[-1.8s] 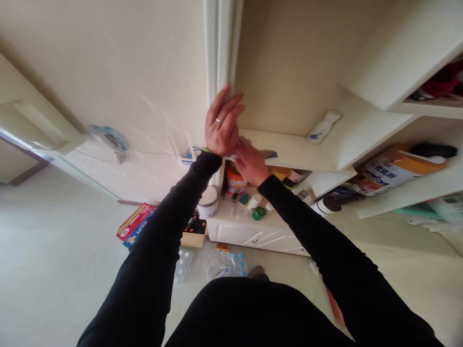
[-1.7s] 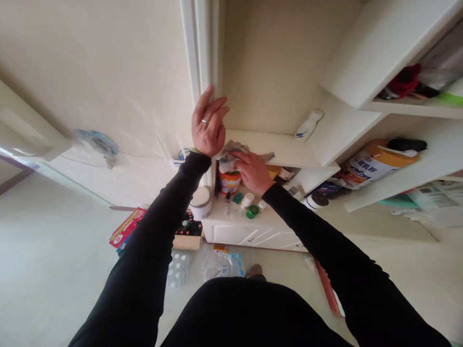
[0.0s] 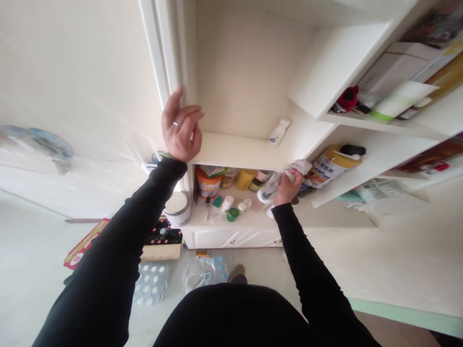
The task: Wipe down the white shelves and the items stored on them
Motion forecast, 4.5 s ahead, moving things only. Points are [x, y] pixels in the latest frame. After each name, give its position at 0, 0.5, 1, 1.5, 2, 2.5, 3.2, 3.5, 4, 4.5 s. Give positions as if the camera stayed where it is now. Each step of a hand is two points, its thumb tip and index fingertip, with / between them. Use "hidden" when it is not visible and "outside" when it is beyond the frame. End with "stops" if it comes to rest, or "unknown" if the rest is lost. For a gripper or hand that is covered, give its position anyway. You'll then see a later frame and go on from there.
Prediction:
grey cleaning cloth: [287, 177] [190, 202] [269, 163] [269, 166] [225, 144] [224, 161] [265, 160] [211, 148] [260, 156] [267, 158]
left hand: [201, 129]/[202, 117] [201, 128]/[205, 118] [203, 128]/[206, 120] [202, 127]/[205, 124] [197, 129]/[205, 125] [199, 129]/[205, 122] [202, 128]/[203, 122] [200, 128]/[200, 122] [207, 127]/[204, 121] [180, 208]/[143, 194]
right hand: [278, 173]/[278, 162] [181, 189]/[178, 173] [272, 151]/[271, 149] [262, 175]/[263, 157] [218, 146]/[222, 141] [191, 156]/[188, 146] [260, 164]/[255, 158] [202, 160]/[197, 154] [253, 166]/[253, 157] [261, 165]/[262, 158]

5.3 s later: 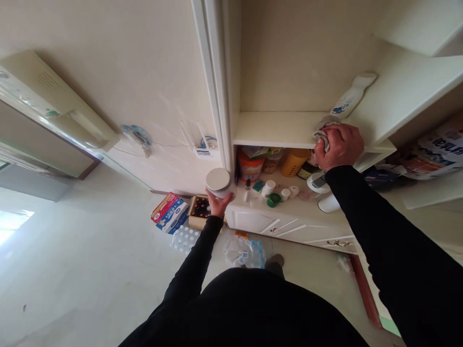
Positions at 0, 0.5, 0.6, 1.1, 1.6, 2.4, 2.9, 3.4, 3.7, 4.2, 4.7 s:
grey cleaning cloth: [325, 130] [322, 160] [321, 169] [319, 183] [291, 193] [316, 200] [317, 200] [324, 191] [365, 127] [336, 140] [336, 138]
white tin canister with metal lid: [219, 185] [258, 180] [270, 178] [315, 180] [328, 81] [276, 85] [277, 83] [297, 75] [301, 70] stops
left hand: [234, 191]/[212, 181] [269, 195]/[246, 167] [277, 194]/[254, 164] [308, 198]/[283, 157] [314, 112]/[265, 89] [274, 99]/[246, 80] [271, 99]/[247, 88] [266, 116]/[252, 80] [263, 115]/[265, 76] [270, 107]/[257, 72] [337, 201]/[342, 187]

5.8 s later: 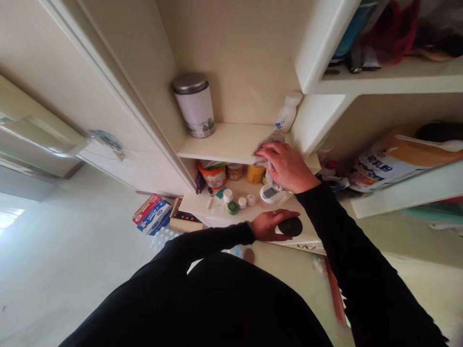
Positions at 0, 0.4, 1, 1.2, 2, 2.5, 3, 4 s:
white thermos with dark lid: [289, 227] [222, 157] [221, 100] [222, 101] [221, 101] stops
clear shaker bottle with white and grey lid: [271, 194] [271, 194] [271, 194] [271, 194] [271, 194] [271, 194] [271, 194] [273, 214]
left hand: [293, 240]/[300, 214] [232, 172]/[193, 110] [222, 89]/[219, 54] [226, 91]/[223, 58] [225, 89]/[216, 62] [225, 115]/[218, 53] [224, 135]/[221, 103] [270, 228]/[276, 195]
right hand: [269, 164]/[255, 154] [263, 165]/[255, 155] [259, 165]/[253, 156] [259, 165]/[253, 156] [259, 165]/[253, 156] [259, 167]/[254, 155] [264, 168]/[255, 156] [267, 166]/[254, 154]

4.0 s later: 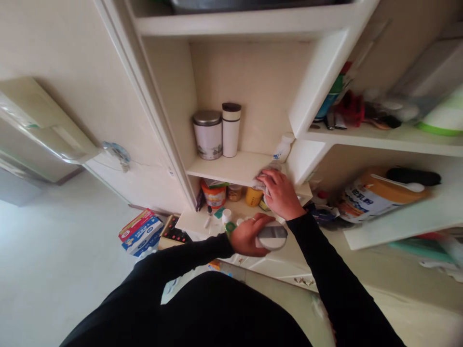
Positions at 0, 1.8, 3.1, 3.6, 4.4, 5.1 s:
grey cleaning cloth: [265, 177] hidden [268, 202] [267, 199] [268, 205] [268, 204]
clear shaker bottle with white and grey lid: [271, 236] [243, 137] [278, 141] [275, 141] [283, 139] [282, 139]
left hand: [268, 250]/[275, 217] [245, 140]/[230, 110] [287, 145]/[276, 116] [276, 155]/[281, 125] [289, 141]/[283, 121] [287, 139]/[278, 117]

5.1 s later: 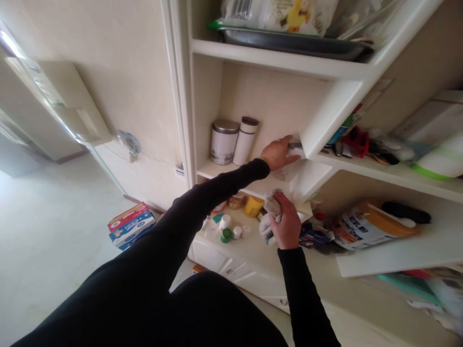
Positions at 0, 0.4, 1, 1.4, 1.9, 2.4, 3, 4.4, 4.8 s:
small white contoured bottle with blue print: hidden hidden [270, 154] [264, 151] [264, 149] [258, 147] [256, 152] stops
left hand: [296, 157]/[290, 136] [293, 155]/[290, 136] [266, 164]/[274, 146] [263, 156]/[269, 145] [260, 160]/[264, 156] [253, 156]/[259, 155] [284, 170]/[283, 154] [290, 162]/[285, 157] [290, 165]/[284, 161]
right hand: [273, 208]/[274, 194] [273, 209]/[274, 194] [272, 211]/[273, 193] [271, 210]/[272, 193] [271, 209]/[272, 192] [271, 210]/[272, 192] [271, 211]/[273, 193] [272, 211]/[274, 195] [279, 218]/[279, 202]

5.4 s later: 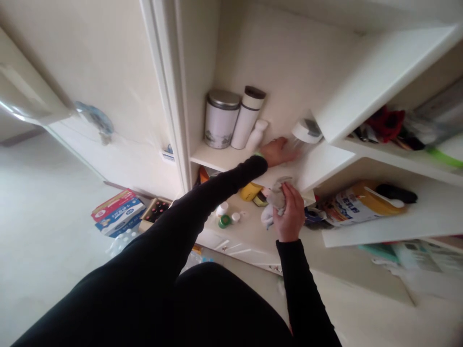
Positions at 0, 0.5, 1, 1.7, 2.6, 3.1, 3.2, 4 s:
grey cleaning cloth: [276, 200] [276, 198] [277, 198] [278, 197] [276, 197] [276, 191] stops
white pill bottle with yellow label: [222, 209] [222, 209] [222, 209] [222, 209] [234, 166] [265, 149] [267, 148] [270, 143]
left hand: [300, 153]/[286, 144] [302, 153]/[287, 144] [299, 142]/[285, 142] [221, 213]/[225, 202] [226, 157]/[228, 146] [261, 144]/[271, 131] [263, 143]/[275, 133] [268, 137]/[275, 132]

